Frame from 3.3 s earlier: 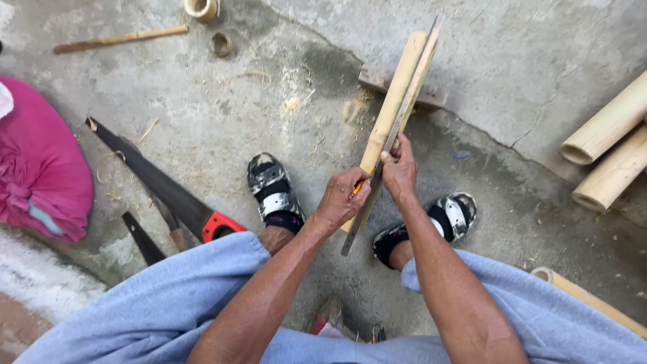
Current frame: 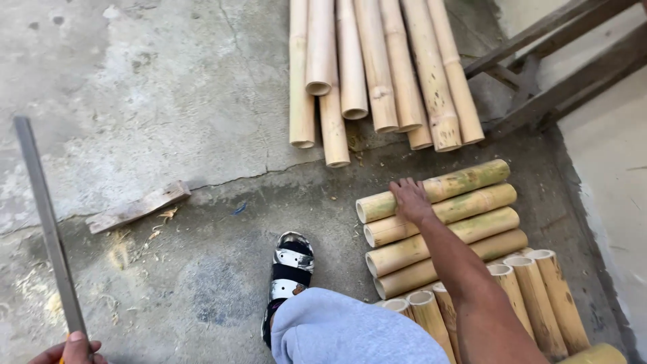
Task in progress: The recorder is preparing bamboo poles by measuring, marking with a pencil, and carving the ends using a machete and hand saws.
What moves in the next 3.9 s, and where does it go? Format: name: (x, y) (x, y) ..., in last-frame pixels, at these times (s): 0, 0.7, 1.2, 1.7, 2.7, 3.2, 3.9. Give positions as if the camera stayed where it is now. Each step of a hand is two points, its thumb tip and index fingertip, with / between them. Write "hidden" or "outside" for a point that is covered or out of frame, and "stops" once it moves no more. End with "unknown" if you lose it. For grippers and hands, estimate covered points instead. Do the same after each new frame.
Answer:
long metal ruler: (53, 238) (77, 226) (46, 260) (38, 257) (67, 322) (94, 308) (109, 302)
orange pencil: (62, 360) (91, 335) (72, 313) (66, 311) outside (143, 363) (152, 353)
green-tinged bamboo tube: (435, 190) (435, 187) (417, 196) stops
pale bamboo tube: (320, 40) (320, 40) (320, 40) (303, 51) (120, 284) (160, 262) (158, 256)
left hand: (78, 330)/(77, 348) (99, 314)/(108, 325) (73, 287)/(73, 297) (63, 286)/(65, 295) (134, 359)/outside (159, 348)/(147, 355) (172, 342)/(160, 348)
right hand: (399, 204)/(391, 188) (400, 193)/(389, 179) (326, 90)/(351, 69) (319, 100)/(315, 102) (185, 309)/(188, 286) (194, 301)/(215, 278) (196, 309)/(223, 283)

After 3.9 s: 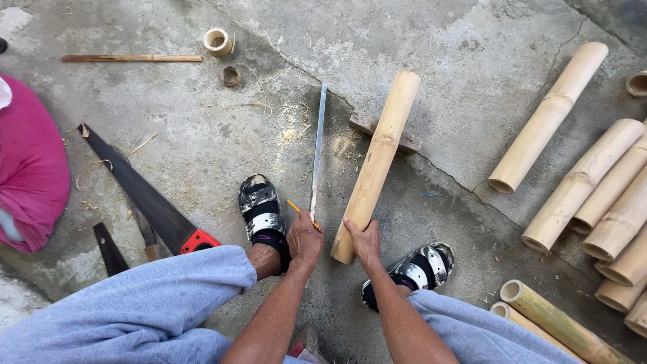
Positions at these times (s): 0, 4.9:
long metal ruler: (317, 162) (252, 181)
orange pencil: (302, 214) (261, 219)
wooden-handled machete: (144, 226) (421, 89)
left hand: (316, 221)/(309, 217) (364, 113)/(352, 131)

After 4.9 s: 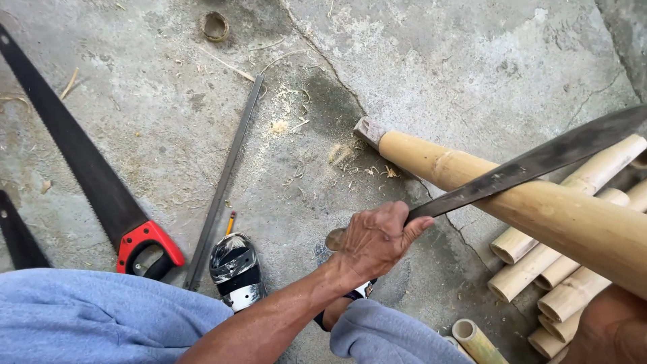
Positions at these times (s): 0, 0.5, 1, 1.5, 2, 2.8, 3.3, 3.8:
pale bamboo tube: hidden hidden hidden (602, 218) (609, 224) (605, 224) (599, 216) (620, 219)
wooden-handled machete: (500, 179) (445, 160) (512, 169) (507, 179) (483, 175) (504, 165) (495, 157) (514, 157)
left hand: (431, 225)/(399, 229) (411, 213)/(391, 229) (432, 227)/(403, 236) (435, 224)/(408, 237) (437, 222)/(414, 235) (438, 217)/(411, 228) (418, 214)/(397, 226) (434, 217)/(409, 225)

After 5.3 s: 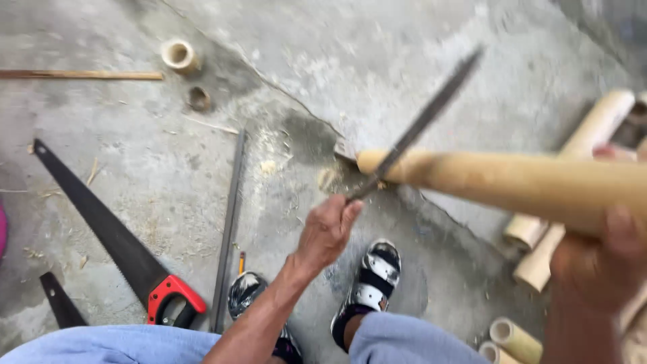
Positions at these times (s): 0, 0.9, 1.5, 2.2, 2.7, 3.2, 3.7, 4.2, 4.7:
pale bamboo tube: (505, 182) (487, 209) (493, 203) (497, 213) (495, 211) (494, 209) (497, 209) (493, 206) (494, 215)
wooden-handled machete: (404, 144) (419, 173) (445, 182) (385, 170) (439, 185) (437, 182) (394, 171) (405, 171) (429, 184)
left hand: (356, 203)/(347, 214) (390, 213)/(377, 228) (396, 211)/(380, 227) (371, 199)/(360, 215) (393, 218)/(377, 233) (395, 214)/(379, 230) (374, 205)/(362, 222) (377, 209)/(365, 215) (400, 222)/(385, 238)
right hand: (617, 213)/(619, 171) (617, 270)/(595, 227) (623, 262)/(601, 223) (625, 280)/(612, 228) (623, 291)/(612, 246) (625, 287)/(611, 247) (628, 290)/(614, 252) (623, 302)/(616, 256) (625, 294)/(623, 252)

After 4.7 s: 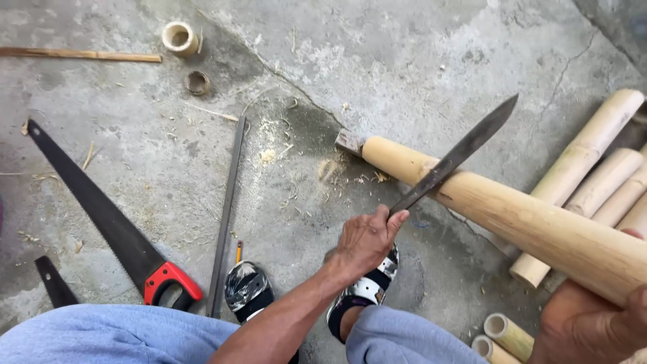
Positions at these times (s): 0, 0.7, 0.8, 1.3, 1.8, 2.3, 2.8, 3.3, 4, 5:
pale bamboo tube: (505, 212) (508, 212) (508, 212) (507, 204) (513, 215) (515, 208) (512, 219) (511, 228) (513, 232) hidden
wooden-handled machete: (435, 177) (458, 190) (410, 168) (439, 177) (413, 170) (422, 163) (387, 162) (410, 173) (393, 174) (179, 172)
left hand: (404, 216)/(387, 231) (411, 221)/(390, 230) (394, 210)/(379, 224) (396, 214)/(377, 224) (395, 210)/(380, 224) (397, 207)/(380, 222) (366, 195)/(349, 209) (385, 213)/(367, 228) (369, 203)/(356, 214) (206, 197)/(197, 207)
right hand: (641, 298)/(639, 254) (646, 298)/(632, 244) (644, 296)/(635, 247) (641, 298)/(639, 247) outside outside/(634, 248) (636, 310)/(636, 281) (614, 319)/outside (608, 317)/outside unknown

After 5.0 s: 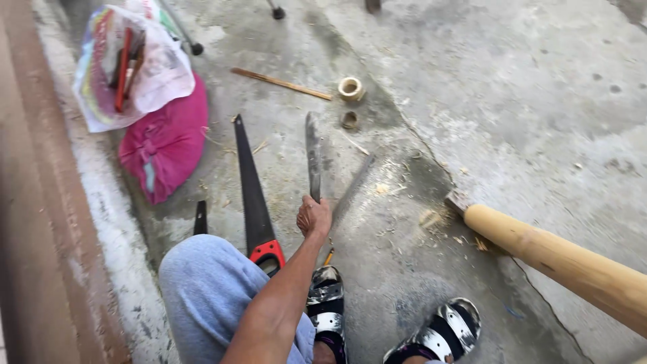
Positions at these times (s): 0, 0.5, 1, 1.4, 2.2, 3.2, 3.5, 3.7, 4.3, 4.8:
pale bamboo tube: hidden hidden (618, 262) (526, 307) (462, 300) (487, 315) (486, 318) (488, 317) (483, 316) (474, 314)
wooden-handled machete: (313, 172) (269, 174) (289, 179) stops
left hand: (323, 198)/(312, 203) (284, 198)/(273, 197) (425, 210)/(429, 215) (513, 255)/(552, 291) (461, 329)/(448, 275) (468, 339)/(460, 310) (460, 338)/(463, 320) (457, 336)/(463, 321) (456, 342)/(454, 318) outside/(431, 334)

